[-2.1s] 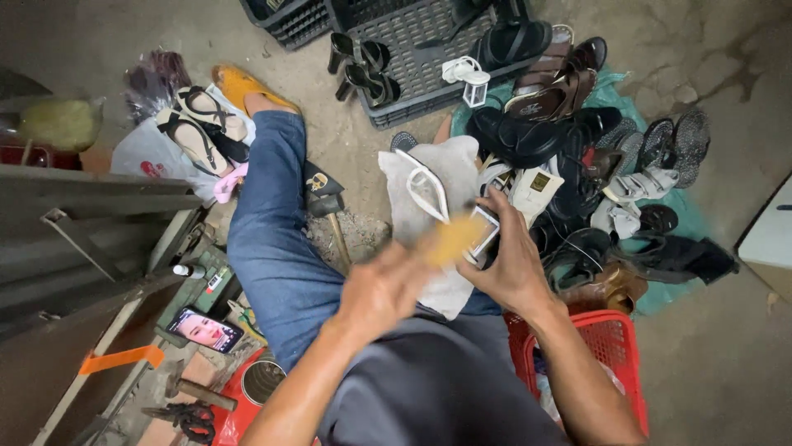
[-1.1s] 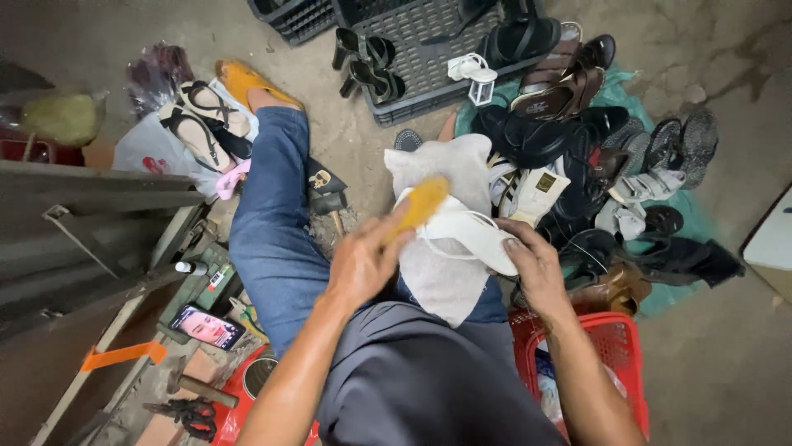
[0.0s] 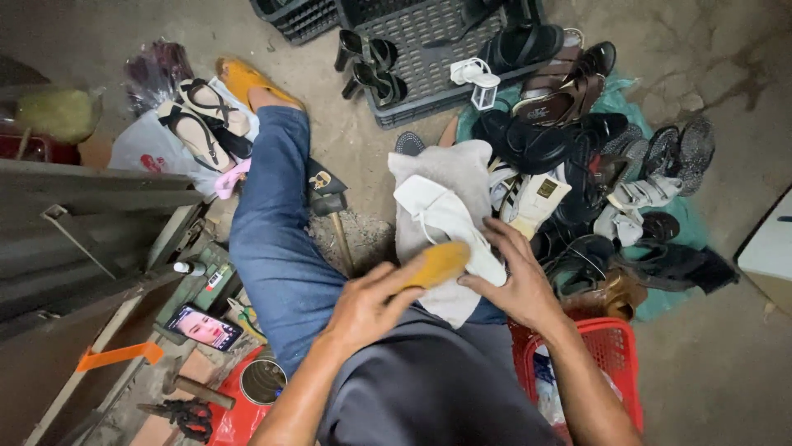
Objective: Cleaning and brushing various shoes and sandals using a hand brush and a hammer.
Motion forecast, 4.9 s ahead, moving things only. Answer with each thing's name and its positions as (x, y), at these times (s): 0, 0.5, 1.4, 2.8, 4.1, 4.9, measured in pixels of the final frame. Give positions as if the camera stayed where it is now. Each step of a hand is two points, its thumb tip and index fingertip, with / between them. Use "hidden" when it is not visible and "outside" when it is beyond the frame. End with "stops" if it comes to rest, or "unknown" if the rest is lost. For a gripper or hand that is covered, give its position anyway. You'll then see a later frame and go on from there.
yellow wooden hand brush: (433, 266) (260, 257) (266, 249) (261, 238) (436, 230) (417, 205)
white strappy block-heel sandal: (448, 225) (464, 91) (434, 87) hidden (446, 94) (446, 94)
black high-heel sandal: (376, 84) (376, 84) (376, 84) (388, 79) (448, 211) (459, 201)
left hand: (417, 289)/(419, 261) (267, 282)/(250, 267) (275, 268)/(252, 255) (270, 258)/(248, 243) (428, 253)/(423, 217) (413, 235)/(404, 204)
right hand: (461, 279)/(477, 233) (476, 118)/(476, 115) (458, 60)/(455, 89) (411, 68)/(410, 63) (482, 197)/(474, 192) (461, 256)/(476, 213)

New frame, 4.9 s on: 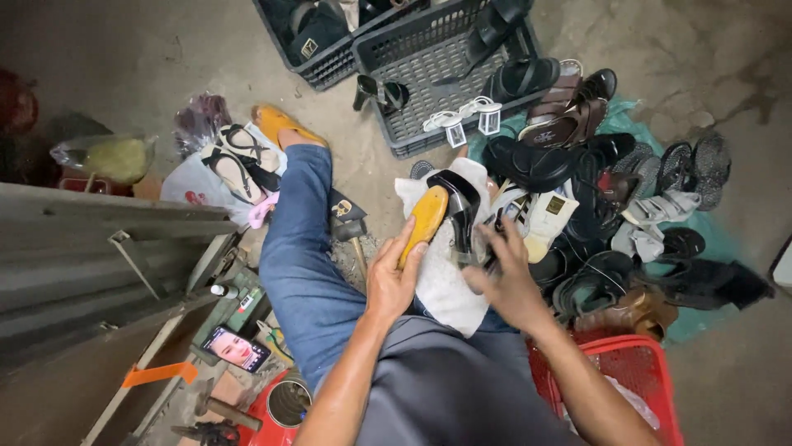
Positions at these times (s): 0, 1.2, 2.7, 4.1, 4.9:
yellow wooden hand brush: (424, 222) (420, 197) (438, 232) (457, 250) (445, 239)
black high-heel sandal: (463, 217) (474, 233) (473, 227) (468, 237) (485, 224)
left hand: (422, 249)/(413, 221) (415, 227)/(409, 199) (429, 263)/(432, 228) (439, 282)/(444, 248) (434, 271)/(428, 237)
right hand: (466, 266)/(479, 228) (531, 215)/(489, 222) (506, 245)/(483, 232) (470, 284)/(483, 247) (485, 245)/(488, 242)

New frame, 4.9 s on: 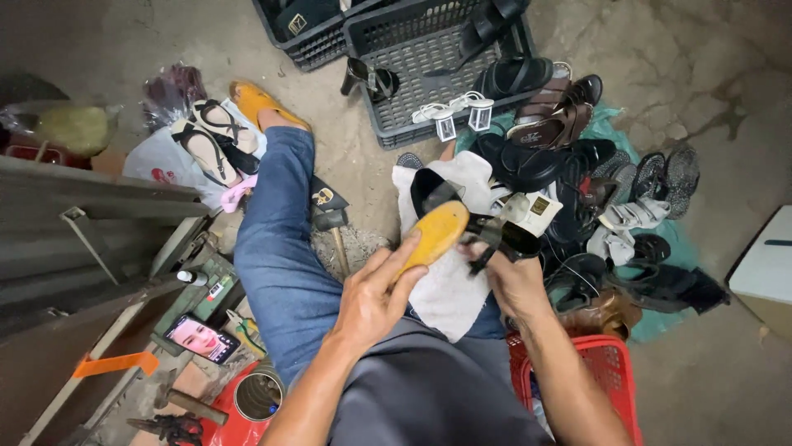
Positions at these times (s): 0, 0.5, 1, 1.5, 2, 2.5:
yellow wooden hand brush: (434, 237) (439, 214) (417, 202) (419, 203) (412, 201) (405, 202)
left hand: (421, 268)/(417, 233) (426, 252)/(421, 220) (410, 236)/(404, 204) (417, 242)/(411, 211) (415, 239)/(411, 210) (383, 224)/(391, 203)
right hand: (473, 245)/(476, 241) (559, 217)/(500, 235) (553, 203)/(509, 228) (559, 208)/(510, 231) (555, 207)/(512, 232) (521, 238)/(503, 255)

